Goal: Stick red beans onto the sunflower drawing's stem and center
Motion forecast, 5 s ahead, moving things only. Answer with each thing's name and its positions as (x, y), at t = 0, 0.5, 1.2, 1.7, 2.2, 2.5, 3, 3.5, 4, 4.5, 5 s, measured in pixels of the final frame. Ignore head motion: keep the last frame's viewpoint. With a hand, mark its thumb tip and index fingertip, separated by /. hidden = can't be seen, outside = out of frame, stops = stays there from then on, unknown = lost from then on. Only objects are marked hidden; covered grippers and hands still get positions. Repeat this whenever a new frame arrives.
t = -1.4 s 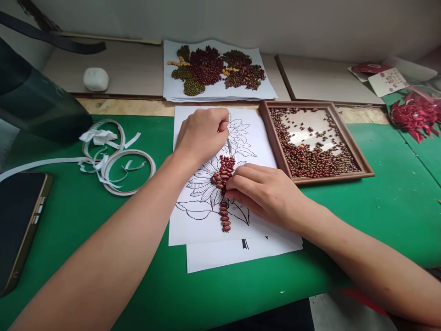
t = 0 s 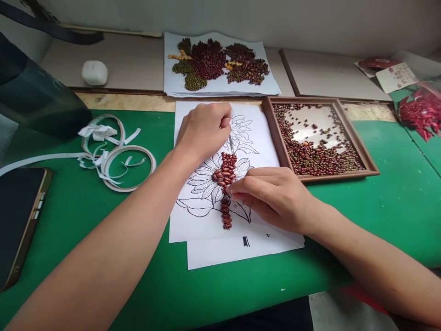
left hand: (220, 126)/(220, 131) (220, 126)/(222, 131) (220, 125)/(219, 129) (220, 126)/(220, 130) (221, 127)/(219, 130) (220, 127)/(218, 129) (220, 127)/(218, 130) (220, 127)/(218, 131) (220, 126)/(217, 130) (221, 126)/(218, 131) (207, 102)/(197, 127)
right hand: (236, 191)/(236, 195) (235, 192)/(233, 196) (235, 195)/(231, 196) (229, 196)/(225, 198) (238, 198)/(234, 201) (236, 202)/(234, 205) (308, 131)/(303, 128) (308, 149)/(304, 147) (316, 119)/(308, 115) (314, 117)/(302, 113) (327, 112)/(314, 110)

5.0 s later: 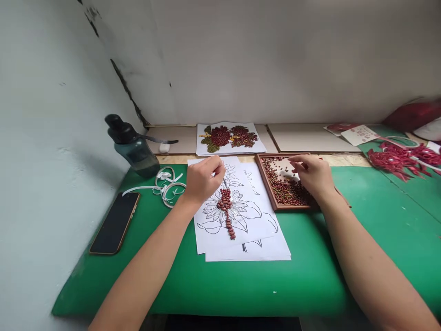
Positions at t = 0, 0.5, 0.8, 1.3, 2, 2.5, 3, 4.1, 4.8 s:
left hand: (217, 165)/(213, 175) (210, 178)/(208, 188) (226, 191)/(235, 192) (229, 195)/(242, 193) (235, 200)/(246, 200) (234, 200)/(246, 199) (235, 200)/(245, 200) (229, 193)/(232, 192) (231, 195)/(233, 194)
right hand: (293, 164)/(287, 162) (290, 164)/(285, 163) (285, 166)/(281, 162) (295, 167)/(289, 162) (290, 169)/(283, 167) (286, 170)/(283, 171) (288, 161)/(288, 167) (275, 170)/(275, 171) (272, 172)/(275, 173)

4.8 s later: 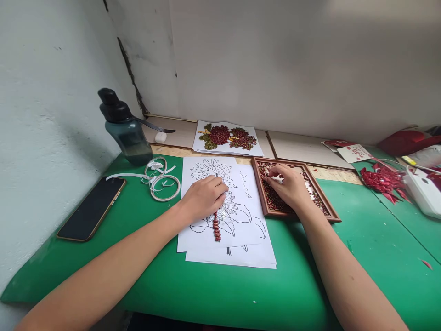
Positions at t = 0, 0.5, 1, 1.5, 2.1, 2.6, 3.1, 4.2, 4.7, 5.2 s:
red bean: hidden hidden (263, 172) (236, 180) (233, 182) hidden hidden hidden hidden hidden
left hand: (223, 194)/(225, 194) (226, 197)/(228, 196) (219, 192)/(231, 189) (234, 196)/(234, 192) (229, 196)/(232, 197) (218, 200)/(217, 203) (217, 216)/(217, 220) (218, 217)/(219, 223) (216, 213)/(219, 219) (217, 214)/(219, 215)
right hand: (267, 177)/(270, 178) (269, 176)/(267, 177) (263, 175)/(263, 177) (238, 192)/(238, 196) (238, 194)/(231, 200) (245, 189)/(238, 188) stops

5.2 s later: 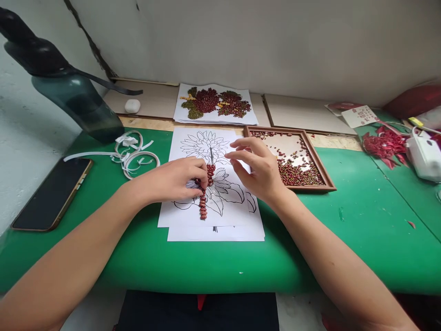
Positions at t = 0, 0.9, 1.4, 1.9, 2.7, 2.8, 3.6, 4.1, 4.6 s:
red bean: hidden hidden hidden hidden hidden hidden hidden (281, 158) (283, 140)
left hand: (202, 191)/(205, 191) (206, 193)/(205, 190) (206, 193)/(205, 189) (207, 193)/(202, 185) (207, 193)/(202, 184) (207, 193)/(202, 184) (208, 193)/(202, 183) (210, 191)/(206, 179) (205, 177)/(208, 177)
right hand: (236, 158)/(226, 159) (234, 160)/(223, 161) (217, 188)/(210, 180) (217, 182)/(207, 180) (216, 183)/(208, 180) (216, 183)/(208, 180) (281, 157)/(284, 159) (282, 160)/(283, 162) (285, 141)/(285, 151)

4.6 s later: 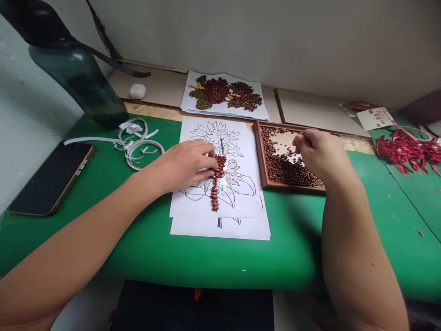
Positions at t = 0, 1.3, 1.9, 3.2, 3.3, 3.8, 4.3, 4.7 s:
red bean: (298, 137) (229, 166) stops
left hand: (212, 171)/(215, 171) (225, 167)/(224, 170) (215, 175)/(217, 179) (214, 182)/(216, 187) stops
right hand: (300, 138)/(298, 149) (228, 174)/(233, 164) (229, 166)/(230, 165) (235, 165)/(228, 167) stops

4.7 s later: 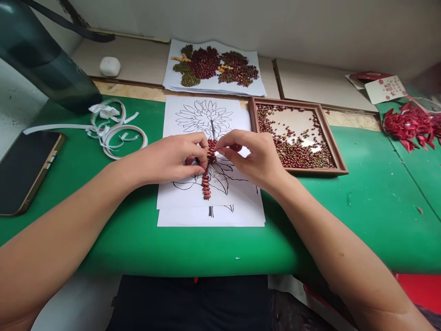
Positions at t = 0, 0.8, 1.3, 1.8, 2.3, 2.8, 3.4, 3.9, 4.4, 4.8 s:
red bean: (216, 148) (216, 148) (211, 167) (208, 170) (211, 167) (214, 164) (219, 159) (208, 171) stops
left hand: (205, 168)/(202, 174) (204, 167)/(203, 170) (202, 167)/(204, 168) (203, 167)/(203, 166) (203, 167)/(204, 166) (210, 168)/(205, 163) stops
right hand: (225, 148)/(218, 151) (225, 148)/(216, 152) (219, 164)/(211, 170) (216, 168)/(207, 173) (215, 168)/(210, 166) (231, 136)/(227, 132) (217, 163)/(221, 158) (213, 171)/(208, 177) (214, 170)/(206, 175) (216, 170)/(208, 172)

